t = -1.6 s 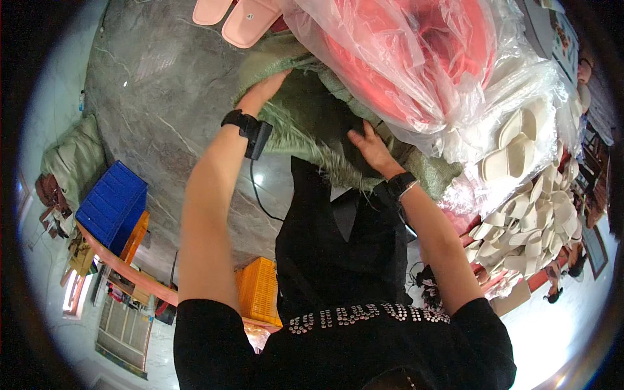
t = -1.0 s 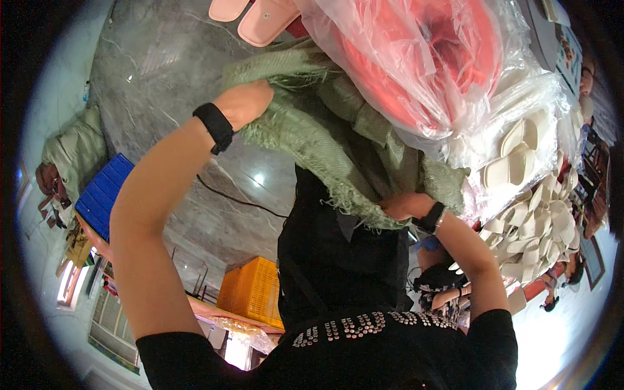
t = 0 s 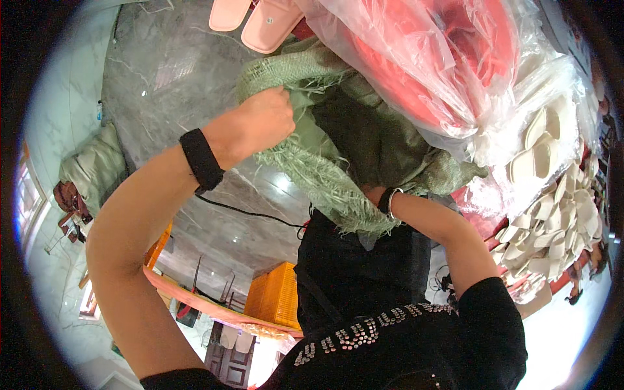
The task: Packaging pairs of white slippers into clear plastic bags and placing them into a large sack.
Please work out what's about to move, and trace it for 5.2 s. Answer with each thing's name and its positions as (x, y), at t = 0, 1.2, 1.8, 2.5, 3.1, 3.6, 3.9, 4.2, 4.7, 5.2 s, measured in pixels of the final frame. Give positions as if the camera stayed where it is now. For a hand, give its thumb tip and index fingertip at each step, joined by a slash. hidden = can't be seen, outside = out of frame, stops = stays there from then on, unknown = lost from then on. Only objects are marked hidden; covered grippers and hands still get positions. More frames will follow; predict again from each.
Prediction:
green woven sack: (341, 141) (339, 110) (350, 107) (369, 112) (339, 91) (350, 111) stops
red roll in a knotted plastic bag: (429, 60) (429, 60) (423, 20) (425, 23) (434, 27) (442, 42) stops
black padded chair: hidden hidden hidden hidden hidden hidden hidden hidden (432, 265) (451, 266)
left hand: (275, 124)/(270, 126) (328, 79)/(324, 73) (349, 40)/(359, 41) outside (366, 109)/(364, 101) (283, 153)/(282, 148) (317, 157)/(335, 144) (306, 188)/(316, 169) (267, 212)/(269, 204) (346, 224)/(343, 213)
right hand: (344, 184)/(342, 177) (391, 111)/(385, 99) (398, 96)/(421, 43) (421, 102)/(428, 34) (409, 101)/(412, 39) (368, 183)/(363, 155) (385, 193)/(385, 173) (436, 230)/(438, 217) (391, 254)/(385, 250) (417, 264)/(406, 266)

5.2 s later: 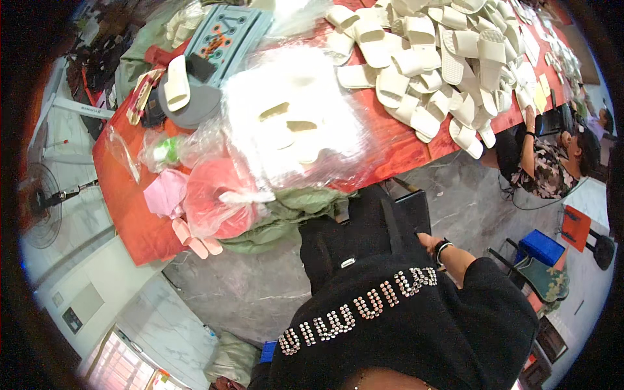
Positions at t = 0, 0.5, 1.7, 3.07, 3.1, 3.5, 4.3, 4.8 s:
black padded chair: (411, 214) (352, 226) (352, 226) (352, 226) (352, 226) (352, 226) (352, 226) hidden
left hand: (318, 271)/(317, 267) (347, 252)/(348, 250) (329, 244)/(329, 246) (404, 207)/(404, 207) (403, 206)/(404, 207) (399, 212)/(400, 209) (405, 221)/(407, 216) (384, 183)/(378, 173)
right hand: (413, 235)/(409, 245) (438, 230)/(441, 238) (470, 263)/(467, 267) (467, 247)/(466, 244) (466, 246)/(464, 243) (411, 206)/(404, 200) (425, 195)/(418, 194) (432, 198)/(425, 197)

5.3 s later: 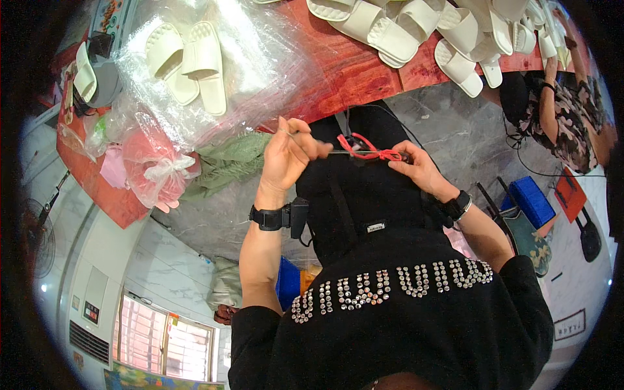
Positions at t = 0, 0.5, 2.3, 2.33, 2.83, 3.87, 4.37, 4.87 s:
black padded chair: hidden hidden (306, 178) (306, 178) (298, 172) (305, 193) stops
red ribbon tie: (367, 149) (340, 150) (438, 158) (438, 154) hidden hidden hidden hidden
left hand: (281, 117)/(309, 119) (366, 174)/(369, 172) (310, 213)/(320, 211) (311, 216)/(321, 214) (325, 209)/(331, 209) (280, 109)/(275, 95) (220, 86)/(220, 74) (301, 67)/(303, 57)
right hand: (390, 165)/(388, 158) (386, 176)/(373, 166) (423, 176)/(423, 186) (422, 176)/(424, 185) (426, 212)/(424, 213) (409, 124)/(411, 123) (447, 206)/(441, 187) (440, 290)/(438, 311)

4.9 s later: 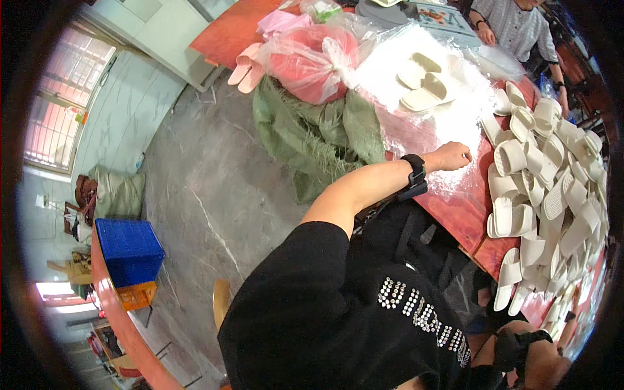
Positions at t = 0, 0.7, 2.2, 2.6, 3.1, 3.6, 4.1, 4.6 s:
green woven sack: (317, 136) (326, 131) (314, 129) (311, 127) (351, 122) stops
clear plastic bag: hidden hidden hidden hidden hidden (462, 114) (476, 120) (483, 174)
white slipper: (427, 95) (427, 95) (427, 95) (427, 95) (427, 95) (451, 92) (452, 81) (442, 99)
white slipper: (417, 70) (417, 70) (417, 70) (417, 70) (417, 70) (449, 62) (456, 61) (438, 69)
left hand: (474, 165)/(477, 164) (328, 130)/(329, 130) (263, 170)/(260, 153) (245, 151)/(246, 148) (411, 88)/(413, 77) (438, 77)/(438, 69) (446, 64)/(450, 63) (432, 82)/(438, 77)
right hand: outside (378, 188)/(367, 159) (357, 169)/(353, 166) (343, 169)/(341, 158) (433, 122)/(455, 112) (445, 117)/(446, 118) (469, 133)/(468, 133) (505, 209)/(507, 211)

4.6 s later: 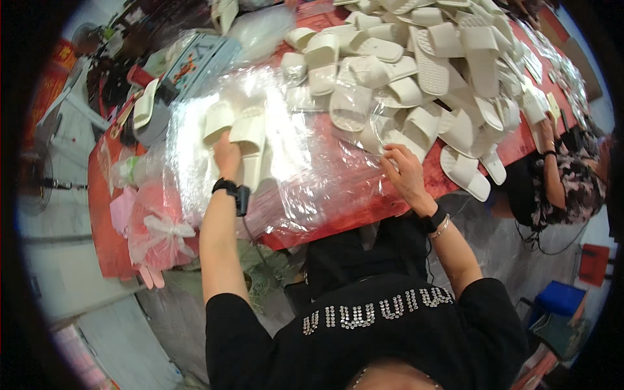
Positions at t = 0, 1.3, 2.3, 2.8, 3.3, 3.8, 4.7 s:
clear plastic bag: (331, 166) (385, 175) (419, 197) (391, 182) (388, 183) (402, 194) (428, 217)
left hand: (228, 144)/(228, 133) (375, 151)/(375, 146) (414, 166)/(418, 147) (342, 191)/(347, 194) (339, 191)/(343, 200) (346, 95)/(338, 89) (362, 60)/(347, 48)
right hand: (381, 159)/(385, 156) (421, 178)/(436, 124) (413, 200)/(425, 191) (422, 210)/(416, 195) (420, 228)/(416, 225) (434, 225)/(429, 219) (430, 236)/(424, 225)

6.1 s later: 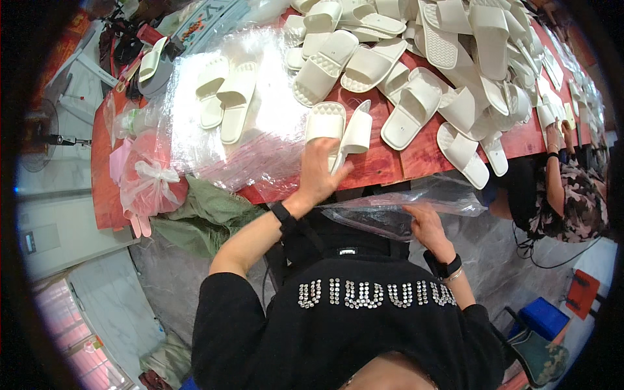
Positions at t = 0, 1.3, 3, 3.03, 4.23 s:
clear plastic bag: (405, 207) (419, 220) (415, 133) (409, 129) (391, 119)
white slipper: (324, 135) (311, 126) (333, 144) (330, 144) (340, 148)
white slipper: (354, 135) (327, 133) (359, 180) (359, 178) (373, 160)
left hand: (340, 155)/(336, 131) (314, 118)/(329, 115) (343, 156)/(342, 141) (340, 153)/(340, 139) (336, 147)/(328, 127)
right hand: (416, 220)/(407, 206) (442, 225)/(427, 219) (382, 182)/(357, 154) (378, 188)/(352, 162) (374, 181)/(384, 176)

